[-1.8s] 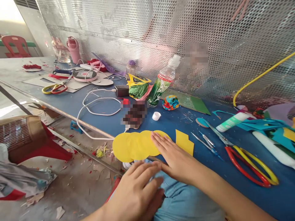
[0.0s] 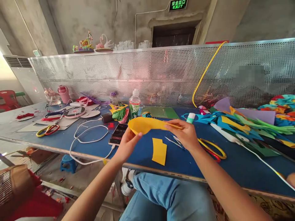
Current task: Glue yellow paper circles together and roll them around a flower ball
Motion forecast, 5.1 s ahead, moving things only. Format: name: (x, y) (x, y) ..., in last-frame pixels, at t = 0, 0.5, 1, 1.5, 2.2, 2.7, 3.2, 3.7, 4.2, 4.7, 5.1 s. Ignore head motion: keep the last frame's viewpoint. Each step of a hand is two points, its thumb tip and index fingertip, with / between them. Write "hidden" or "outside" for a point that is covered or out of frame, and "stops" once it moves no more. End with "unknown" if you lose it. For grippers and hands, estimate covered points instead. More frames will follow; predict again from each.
chain of yellow paper circles: (152, 125) (159, 122) (162, 118) (161, 120) (162, 129) (160, 136) (161, 136) (161, 137) (162, 137) (163, 135) (153, 132)
left hand: (141, 132)/(141, 123) (142, 122)/(147, 122) (143, 122)/(146, 118) (147, 122)/(147, 121) (154, 129)/(156, 118) (155, 130)/(152, 129) (156, 133)/(154, 129) (155, 135)/(155, 130) (158, 134)/(155, 124) (155, 131)/(154, 127) (147, 121)/(149, 124)
right hand: (165, 127)/(166, 125) (175, 120)/(176, 122) (176, 118)/(178, 117) (173, 118)/(178, 110) (164, 125)/(165, 125) (159, 130)/(159, 129) (160, 130)/(160, 129) (161, 127)/(160, 127) (163, 125)/(161, 127) (164, 125)/(163, 125) (162, 131)/(160, 128)

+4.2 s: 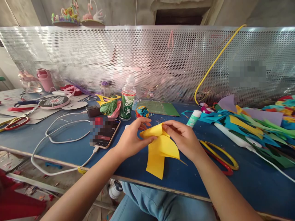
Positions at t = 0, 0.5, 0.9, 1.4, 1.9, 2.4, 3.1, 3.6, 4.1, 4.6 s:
chain of yellow paper circles: (160, 141) (162, 139) (148, 134) (138, 158) (120, 181) (122, 179) (129, 168) (129, 168) (129, 164) (130, 165)
white and green glue stick: (194, 119) (194, 119) (194, 119) (194, 119) (191, 118) (121, 122) (119, 135) (113, 139) (121, 129) (133, 127)
left hand: (155, 137)/(151, 123) (151, 133)/(150, 127) (141, 118)/(143, 122) (133, 132)/(137, 128) (134, 158)/(135, 150) (133, 162)/(132, 153) (129, 165)/(128, 158) (128, 164)/(126, 163) (128, 164)/(129, 157) (130, 164)/(136, 153)
right hand: (162, 126)/(159, 127) (164, 124)/(162, 124) (160, 134)/(158, 128) (197, 132)/(187, 117) (199, 122)/(191, 116) (132, 128)/(139, 129) (123, 145)/(129, 140) (120, 150)/(126, 143) (139, 136)/(141, 133) (142, 131)/(143, 128)

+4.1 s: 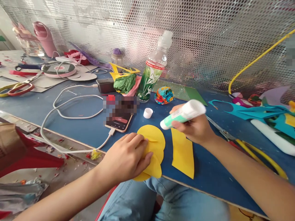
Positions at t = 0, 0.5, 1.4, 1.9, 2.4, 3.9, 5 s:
chain of yellow paper circles: (151, 152) (152, 154) (146, 157) (146, 159) (148, 162) (152, 165) (148, 162)
white and green glue stick: (183, 115) (203, 113) (224, 108) (228, 111) (223, 117) (145, 137) hidden
left hand: (151, 154)/(150, 144) (153, 153)/(159, 140) (154, 150)/(150, 130) (149, 150)/(153, 137) (150, 151)/(153, 147) (157, 180)/(151, 163) (163, 212)/(147, 176)
right hand: (168, 123)/(169, 118) (173, 117)/(172, 113) (192, 100)/(185, 110) (191, 99)/(183, 113) (173, 117)/(178, 113) (136, 147)/(137, 138) unknown

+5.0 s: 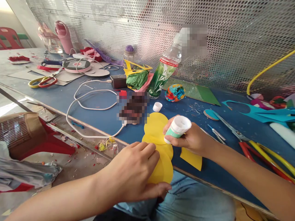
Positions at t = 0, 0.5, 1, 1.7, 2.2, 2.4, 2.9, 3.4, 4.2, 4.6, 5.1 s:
chain of yellow paper circles: (158, 150) (161, 146) (163, 143) (177, 134) (175, 135) (175, 135) (175, 136) (172, 143) (170, 136) (173, 136) (178, 133)
white and green glue stick: hidden (242, 106) hidden hidden hidden hidden hidden (200, 123) (200, 134) (220, 135) hidden
left hand: (172, 190)/(157, 162) (181, 202)/(166, 149) (175, 198)/(177, 140) (199, 157)/(187, 130) (183, 147)/(181, 131) (183, 152)/(183, 132) (185, 167)/(178, 155) (190, 187)/(178, 157) (179, 183)/(172, 165) (180, 180)/(174, 162) outside/(185, 155)

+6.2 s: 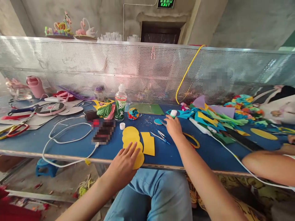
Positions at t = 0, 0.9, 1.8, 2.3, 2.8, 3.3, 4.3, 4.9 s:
chain of yellow paper circles: (132, 144) (129, 145) (133, 137) (133, 144) (132, 142) stops
white and green glue stick: (173, 115) (175, 122) stops
left hand: (134, 165)/(141, 150) (123, 148)/(123, 147) (135, 160)/(139, 154) (132, 161)/(134, 159) (134, 163)/(136, 161) (136, 158)/(137, 160) (133, 154)/(134, 156) (133, 157)/(134, 152)
right hand: (169, 122)/(164, 120) (163, 123)/(164, 121) (149, 152)/(142, 151) (144, 159)/(138, 152) (141, 158)/(135, 157) (140, 156)/(137, 159) (138, 157)/(137, 155) (139, 156)/(136, 153)

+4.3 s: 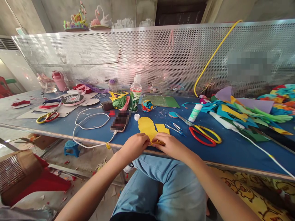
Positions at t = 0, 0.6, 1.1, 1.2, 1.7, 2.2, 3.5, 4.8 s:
chain of yellow paper circles: (147, 130) (147, 130) (147, 129) (147, 128) (146, 127) (146, 126) (146, 123) (145, 121)
left hand: (149, 142)/(149, 143) (148, 144)/(149, 140) (148, 141)/(148, 143) (148, 141)/(148, 143) (147, 139)/(147, 141) (147, 137)/(147, 138) (146, 134)/(147, 128) (141, 125)/(143, 127)
right hand: (153, 144)/(152, 143) (154, 144)/(152, 141) (155, 142)/(150, 141) (154, 142)/(149, 142) (153, 139)/(148, 139) (153, 136)/(149, 136) (150, 134)/(146, 126) (151, 125)/(146, 126)

